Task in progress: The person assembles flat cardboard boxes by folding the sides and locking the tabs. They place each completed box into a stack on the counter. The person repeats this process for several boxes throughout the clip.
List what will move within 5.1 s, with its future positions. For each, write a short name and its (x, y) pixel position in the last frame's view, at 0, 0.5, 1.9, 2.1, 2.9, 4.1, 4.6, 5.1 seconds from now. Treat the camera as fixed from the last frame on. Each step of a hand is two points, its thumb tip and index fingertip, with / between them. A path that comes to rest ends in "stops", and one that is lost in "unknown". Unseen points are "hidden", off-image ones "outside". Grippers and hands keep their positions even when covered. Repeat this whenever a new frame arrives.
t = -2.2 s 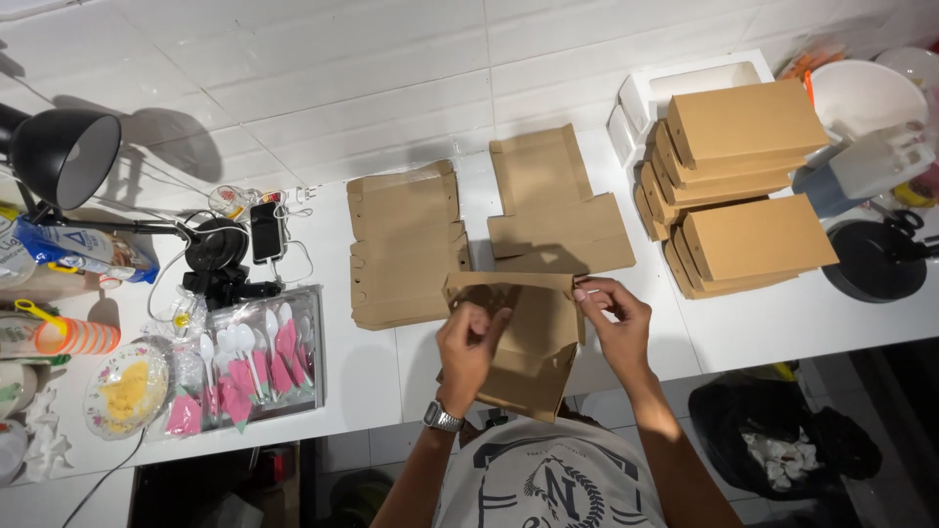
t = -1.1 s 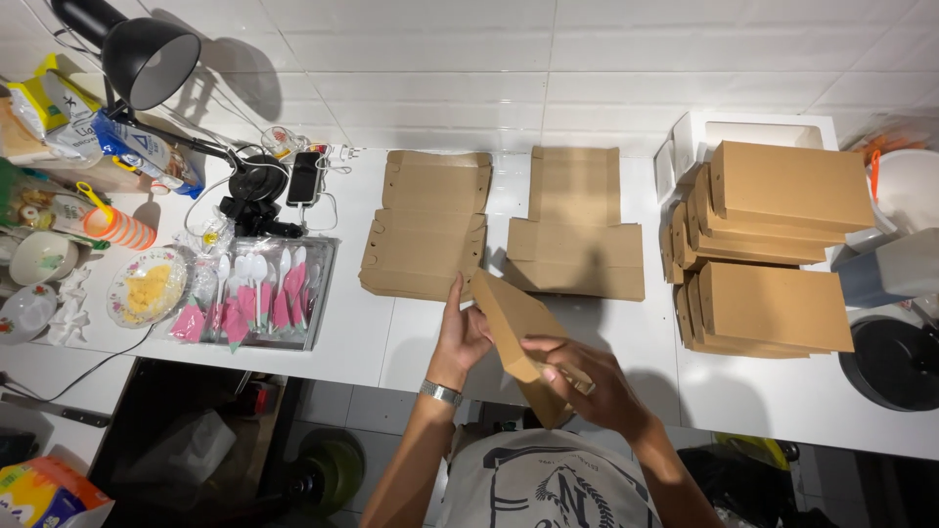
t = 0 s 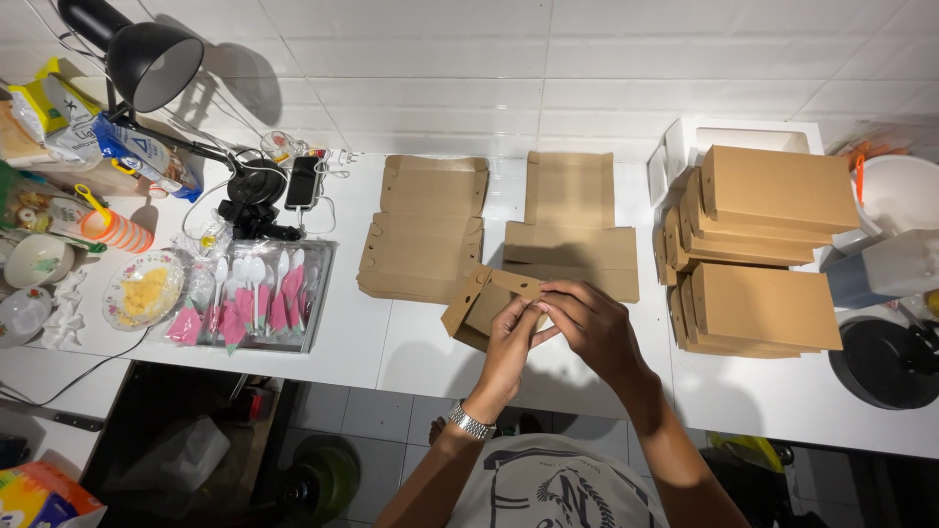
brown cardboard box: (496, 305) (515, 293) (521, 269) (528, 298) (508, 324) (496, 300) (506, 293) (505, 305)
left hand: (541, 303)/(549, 311) (518, 297)/(520, 298) (546, 337)/(553, 316) (552, 296)/(552, 279) (557, 293)/(551, 284) (534, 284)/(520, 265) (563, 300)/(543, 289) (550, 297)/(544, 302)
right hand: (547, 304)/(541, 303) (539, 335)/(553, 261) (514, 308)/(507, 308) (541, 310)/(543, 304) (572, 303)/(577, 294) (558, 315)/(561, 290) (564, 291)/(563, 293) (564, 289)/(565, 293)

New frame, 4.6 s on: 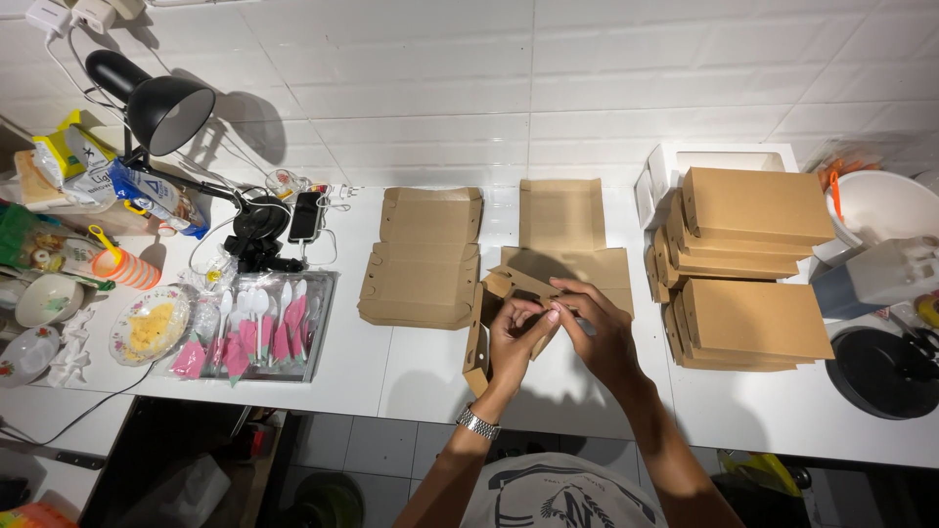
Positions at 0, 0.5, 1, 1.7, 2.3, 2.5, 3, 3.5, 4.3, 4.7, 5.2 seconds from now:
brown cardboard box: (502, 311) (501, 322) (523, 331) (531, 365) (524, 351) (517, 339) (518, 356) (522, 359) (505, 332) (446, 290) (392, 218)
left hand: (557, 316)/(537, 306) (544, 313)/(538, 319) (457, 301)/(460, 307) (555, 328)/(542, 311) (500, 312)/(504, 322) (479, 294)/(490, 300) (556, 343)/(543, 334) (551, 338)/(547, 337) (457, 336)/(465, 338) (378, 247)/(370, 239) (335, 250)/(339, 248)
right hand: (557, 306)/(556, 308) (557, 304)/(558, 308) (553, 377)/(554, 307) (558, 311)/(562, 314) (558, 314)/(552, 306) (533, 355)/(534, 306) (546, 328)/(554, 331) (553, 320)/(563, 330) (572, 325)/(595, 258) (517, 253)/(528, 216) (463, 262)/(463, 255)

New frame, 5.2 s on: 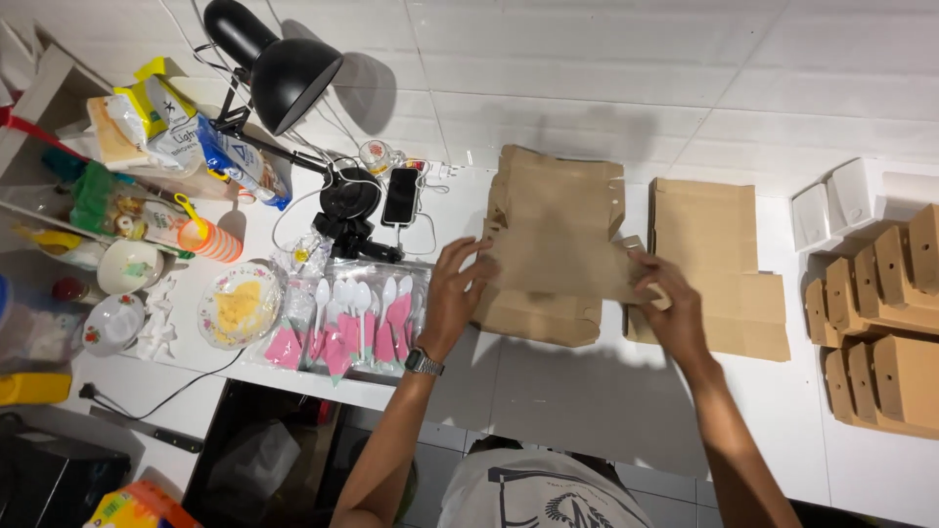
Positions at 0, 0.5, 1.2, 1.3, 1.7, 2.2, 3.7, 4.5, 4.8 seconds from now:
brown cardboard box: (558, 238) (546, 254) (542, 253) (543, 257) (547, 262) (546, 265) (537, 258) (544, 253) (548, 264)
left hand: (490, 271)/(496, 270) (485, 311)/(487, 311) (532, 270)/(515, 235) (531, 272)/(514, 237) (517, 241)/(502, 217) (514, 206)/(506, 178) (521, 293)/(516, 259) (538, 294)/(524, 263) (782, 348)/(784, 322)
right hand: (633, 295)/(640, 291) (588, 323)/(584, 319) (542, 275)/(568, 249) (539, 277)/(568, 250) (571, 252)/(584, 242) (572, 213)/(600, 198) (539, 293)/(565, 259) (630, 321)/(651, 285) outside

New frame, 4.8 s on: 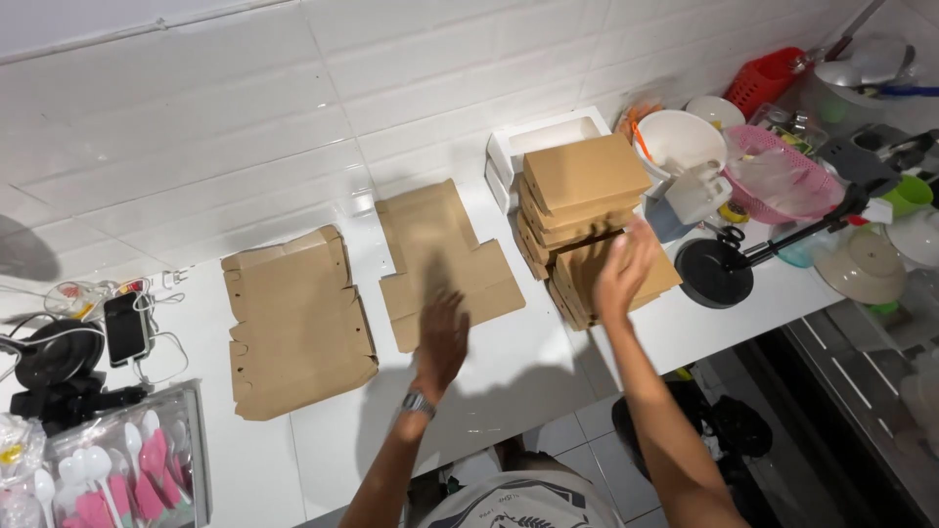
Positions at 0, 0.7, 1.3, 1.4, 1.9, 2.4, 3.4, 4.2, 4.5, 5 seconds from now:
brown cardboard box: (585, 175) (556, 230) (514, 329) (506, 320) (483, 321) (417, 342) outside (374, 451) (414, 414) (435, 408)
wrapped white spoon with pink napkin: hidden hidden hidden (513, 349) (481, 362) (408, 406) hidden hidden hidden hidden
left hand: (463, 310)/(461, 288) (553, 247)/(510, 210) (501, 346)/(428, 305) (486, 365)/(427, 308) (450, 388)/(441, 365) (401, 443)/(396, 420) outside (233, 463)/(240, 447) (315, 455)/(318, 445) (377, 440)/(385, 434)
right hand: (611, 238)/(615, 221) (592, 274)/(606, 223) (573, 336)/(578, 330) (598, 311)/(598, 328) (547, 316)/(560, 292) (428, 410)/(412, 396) outside/(113, 489) (348, 407)/(359, 387) (356, 436)/(362, 429) (434, 397)/(436, 397)

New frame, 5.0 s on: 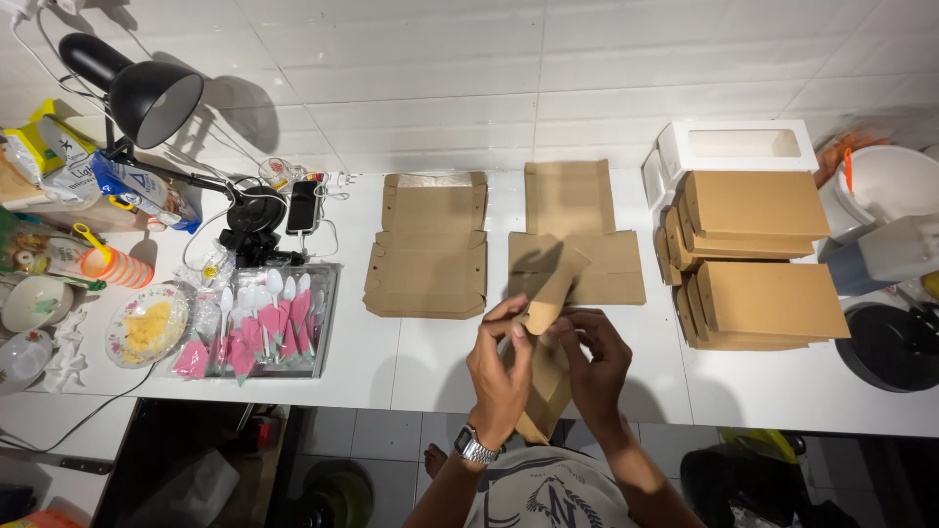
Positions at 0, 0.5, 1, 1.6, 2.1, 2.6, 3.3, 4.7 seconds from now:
brown cardboard box: (546, 345) (556, 345) (557, 325) (531, 273) (491, 318) (501, 339) (478, 322) (501, 300)
left hand: (515, 329)/(520, 329) (452, 291)/(436, 284) (557, 297)/(559, 288) (513, 294)/(519, 299) (532, 308)/(532, 298) (540, 318)/(547, 311) (508, 301)/(503, 292) (467, 286)/(427, 264)
right hand: (564, 322)/(566, 323) (630, 282)/(632, 266) (566, 302)/(564, 293) (552, 311)/(585, 266) (562, 309)/(561, 283) (555, 320)/(561, 302) (549, 320)/(548, 295) (560, 323)/(563, 268)

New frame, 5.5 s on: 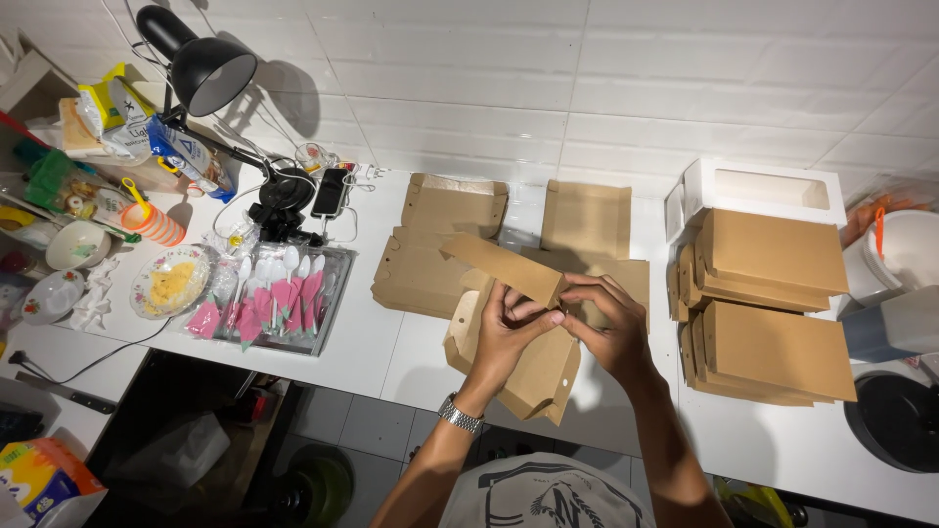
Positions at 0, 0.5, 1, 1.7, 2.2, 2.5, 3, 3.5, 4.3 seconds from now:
brown cardboard box: (516, 326) (522, 324) (518, 304) (530, 331) (549, 362) (516, 357) (473, 324) (440, 238) (438, 232)
left hand: (550, 320)/(525, 282) (533, 310)/(526, 301) (500, 295)/(499, 285) (543, 319)/(536, 315) (491, 300)/(489, 300) (456, 300)/(462, 309) (414, 288)/(391, 275) (396, 211)/(396, 228) (386, 264)/(382, 244)
right hand: (554, 313)/(564, 301) (557, 304)/(560, 309) (555, 326)/(553, 290) (556, 305)/(556, 309) (616, 342)/(576, 301) (566, 378)/(591, 323) (527, 294)/(531, 316) (469, 231)/(499, 209) (467, 288)/(490, 275)

